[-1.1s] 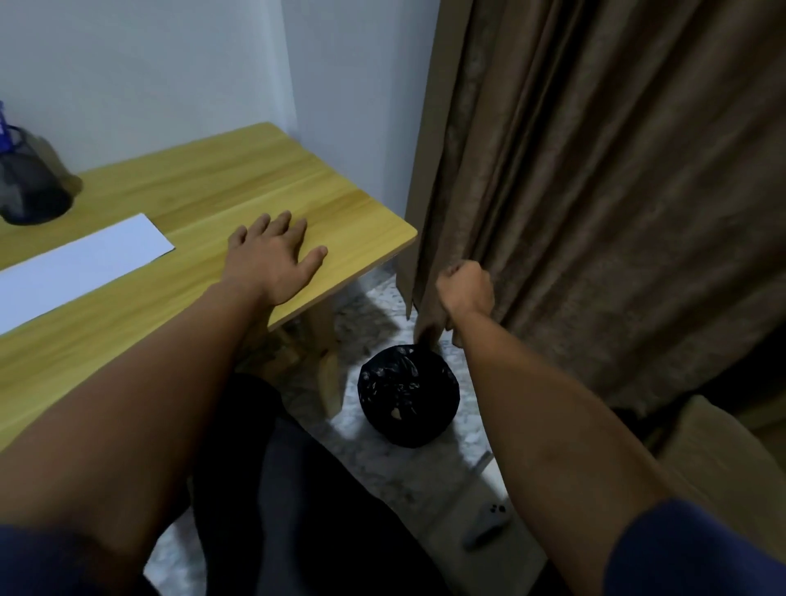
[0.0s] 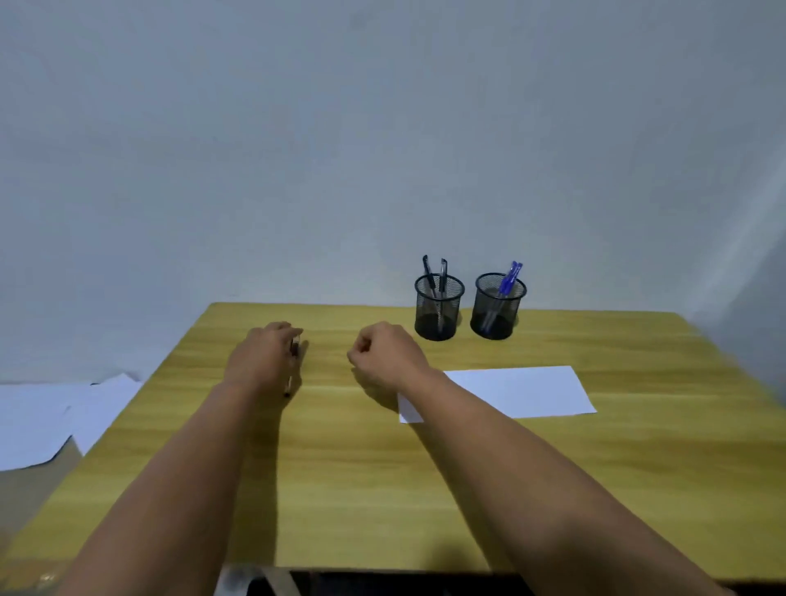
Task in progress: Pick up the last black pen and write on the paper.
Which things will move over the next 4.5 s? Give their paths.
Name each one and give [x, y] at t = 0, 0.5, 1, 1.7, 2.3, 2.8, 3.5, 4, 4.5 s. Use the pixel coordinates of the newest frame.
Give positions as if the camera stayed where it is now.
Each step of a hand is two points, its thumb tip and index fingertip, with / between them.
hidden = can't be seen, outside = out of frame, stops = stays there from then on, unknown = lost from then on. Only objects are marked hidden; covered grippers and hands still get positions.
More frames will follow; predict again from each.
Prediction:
black pen: [292, 369] [308, 361] [409, 329] [576, 310] [572, 346] [564, 352] [550, 354] stops
black pen cap: [295, 348] [294, 351] [368, 341] [386, 354] [361, 359] [342, 364] stops
left hand: [290, 356]/[302, 332] [297, 356]/[300, 348] [370, 347]/[373, 343] [385, 361]/[374, 384] [407, 384]/[403, 362] [423, 406]/[413, 375] stops
right hand: [353, 354]/[355, 363] [317, 372]/[322, 373] [409, 325]/[405, 333] [574, 310]/[553, 317] [544, 329]/[535, 346] [528, 339]/[536, 367] [514, 350]/[523, 373] [516, 352]/[527, 375] [524, 352]/[533, 375]

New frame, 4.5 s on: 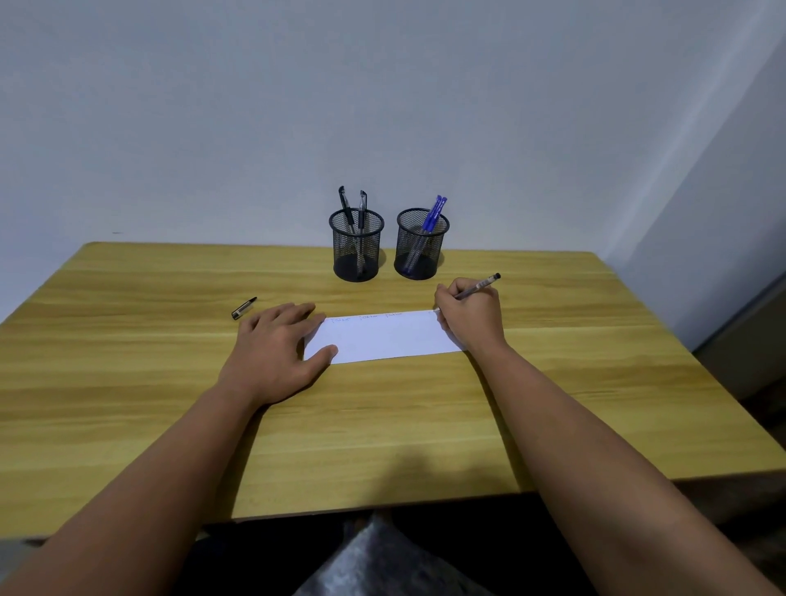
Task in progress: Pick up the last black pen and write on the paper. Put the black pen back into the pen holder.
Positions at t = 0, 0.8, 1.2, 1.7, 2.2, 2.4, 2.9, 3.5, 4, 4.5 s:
black pen: [468, 291] [470, 292] [470, 292] [471, 291] [495, 286] [487, 275] [402, 265] [351, 281] [365, 282] [378, 276]
black pen cap: [243, 307] [243, 307] [243, 307] [243, 307] [243, 307] [243, 307] [246, 304] [279, 286] [303, 279] [342, 269]
left hand: [331, 349]/[324, 317] [330, 349]/[324, 317] [330, 349]/[324, 318] [330, 349]/[323, 319] [329, 349]/[324, 319] [329, 350]/[323, 318] [248, 306]/[237, 297] [274, 295]/[282, 290] [300, 287]/[307, 279] [332, 267]/[336, 278]
right hand: [443, 291]/[450, 314] [443, 293]/[452, 314] [443, 295]/[453, 315] [451, 295]/[460, 313] [466, 284]/[465, 297] [454, 262]/[461, 280] [382, 254]/[379, 264] [360, 281]/[358, 283] [377, 281]/[375, 286] [381, 282]/[379, 280]

